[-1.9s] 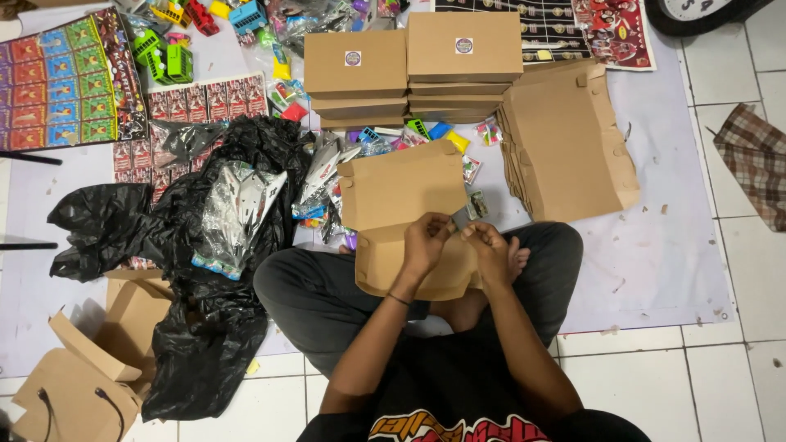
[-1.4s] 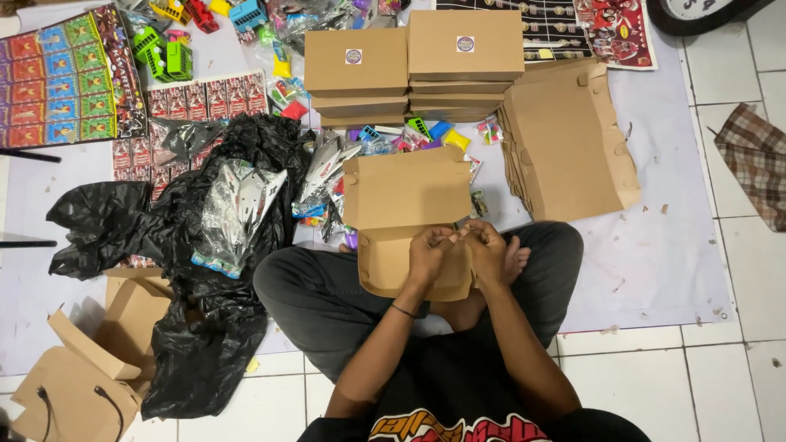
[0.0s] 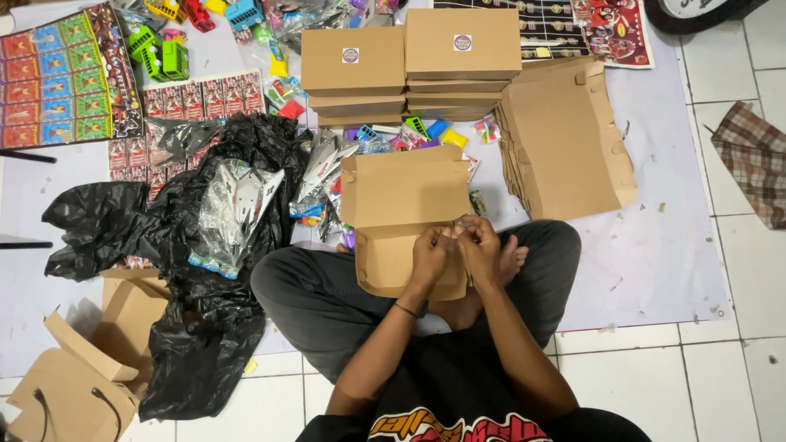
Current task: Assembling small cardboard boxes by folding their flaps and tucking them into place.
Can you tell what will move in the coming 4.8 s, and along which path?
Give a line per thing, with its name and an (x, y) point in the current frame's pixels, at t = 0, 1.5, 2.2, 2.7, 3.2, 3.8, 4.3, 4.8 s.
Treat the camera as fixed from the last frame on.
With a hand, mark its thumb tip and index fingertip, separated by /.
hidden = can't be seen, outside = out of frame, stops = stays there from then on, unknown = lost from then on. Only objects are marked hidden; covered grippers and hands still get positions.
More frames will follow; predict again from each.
brown cardboard folding box: (408, 222) (407, 221) (403, 221) (407, 222) (410, 223) (425, 221) stops
left hand: (447, 231)/(451, 234) (448, 227)/(455, 232) (446, 226)/(452, 228) (447, 227)/(452, 230) (449, 230)/(455, 230) (375, 227)/(365, 222) (384, 235)/(375, 223) (384, 238)/(374, 224)

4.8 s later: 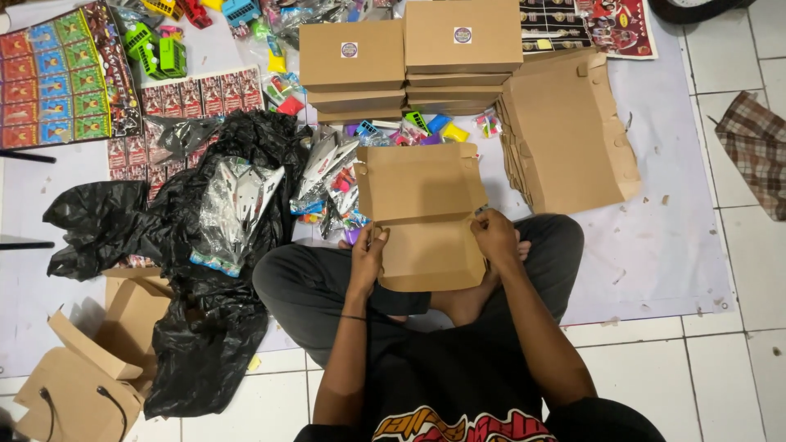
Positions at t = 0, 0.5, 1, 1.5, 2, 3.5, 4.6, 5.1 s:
left hand: (384, 234)/(375, 219) (384, 230)/(368, 215) (462, 223)/(458, 228) (458, 217)/(458, 224) (457, 220)/(458, 222) (370, 215)/(370, 211) (375, 230)/(372, 213) (368, 220)/(370, 212)
right hand: (473, 225)/(478, 221) (470, 221)/(476, 221) (466, 222)/(466, 220) (465, 226)/(470, 219) (466, 220)/(472, 223) (467, 220)/(473, 222) (465, 210)/(470, 206) (470, 213)/(468, 202)

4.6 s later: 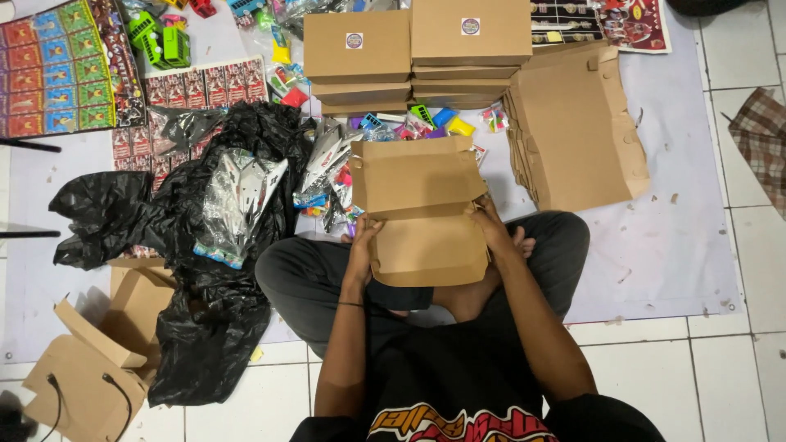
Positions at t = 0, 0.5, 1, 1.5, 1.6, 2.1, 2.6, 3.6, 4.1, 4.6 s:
brown cardboard folding box: (422, 211) (426, 213) (429, 218) (426, 217) (424, 215) (396, 196) stops
left hand: (379, 226)/(377, 210) (372, 216)/(375, 209) (379, 219)/(377, 211) (375, 217)/(382, 216) (375, 214)/(380, 215) (354, 211)/(329, 201) (469, 252)/(461, 237) (446, 235)/(446, 227) stops
right hand: (469, 207)/(475, 203) (474, 210)/(473, 199) (474, 207)/(475, 201) (476, 209)/(477, 201) (471, 208)/(473, 197) (456, 217)/(454, 212) (458, 215)/(458, 218) (454, 225)/(455, 222) (454, 228)/(457, 223) (454, 232)/(457, 224)

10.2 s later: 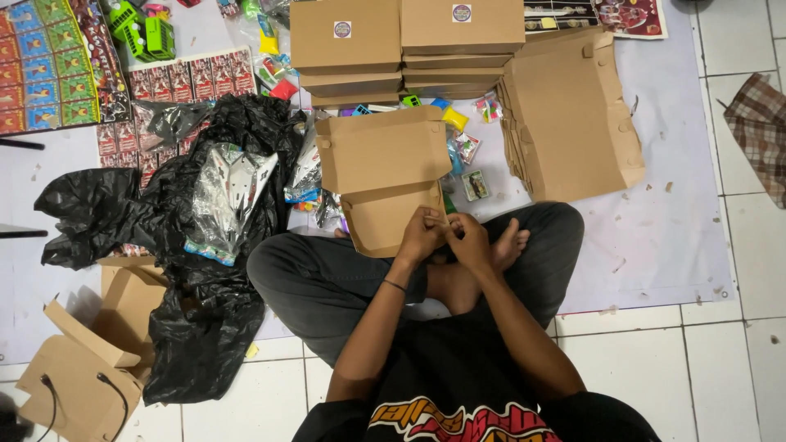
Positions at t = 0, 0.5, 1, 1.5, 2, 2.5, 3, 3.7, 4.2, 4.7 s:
brown cardboard folding box: (386, 184) (391, 184) (404, 183) (414, 188) (415, 199) (420, 211) (420, 211) (422, 217) (424, 220) (421, 233)
left hand: (440, 226)/(437, 215) (439, 229)/(439, 215) (366, 210)/(346, 203) (376, 230)/(365, 197) (372, 212)/(360, 200) (371, 208)/(375, 215) (375, 212)/(366, 199) (383, 227)/(380, 214) (379, 226)/(377, 210) (352, 203)/(336, 218)
right hand: (448, 229)/(448, 219) (449, 227)/(453, 227) (460, 226)/(468, 226) (469, 198)/(471, 199) (465, 197)/(463, 188) (464, 196)/(464, 189) (463, 200)/(456, 193) (464, 200)/(469, 213) (461, 203)/(471, 215) (466, 210)/(463, 212)

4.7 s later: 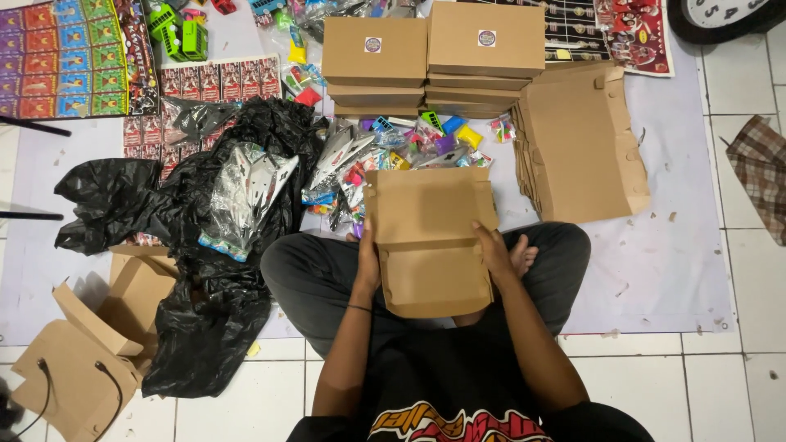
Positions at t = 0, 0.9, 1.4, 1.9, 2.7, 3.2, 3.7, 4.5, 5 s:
brown cardboard folding box: (432, 243) (425, 241) (428, 239) (437, 239) (442, 240) (442, 241) (448, 240) (448, 246) (451, 249)
left hand: (372, 208)/(351, 224) (383, 224)/(372, 206) (368, 213)/(367, 202) (386, 205)/(387, 200) (395, 212)/(397, 208) (395, 218)/(398, 209) (412, 226)/(404, 204) (403, 217)/(402, 195) (412, 224)/(412, 202)
right hand: (477, 224)/(473, 226) (360, 180)/(362, 165) (382, 196)/(377, 191) (396, 207)/(400, 200) (404, 208)/(404, 204) (410, 207)/(403, 208) (416, 206)/(413, 210) (413, 218)/(410, 213) (413, 226)/(412, 225)

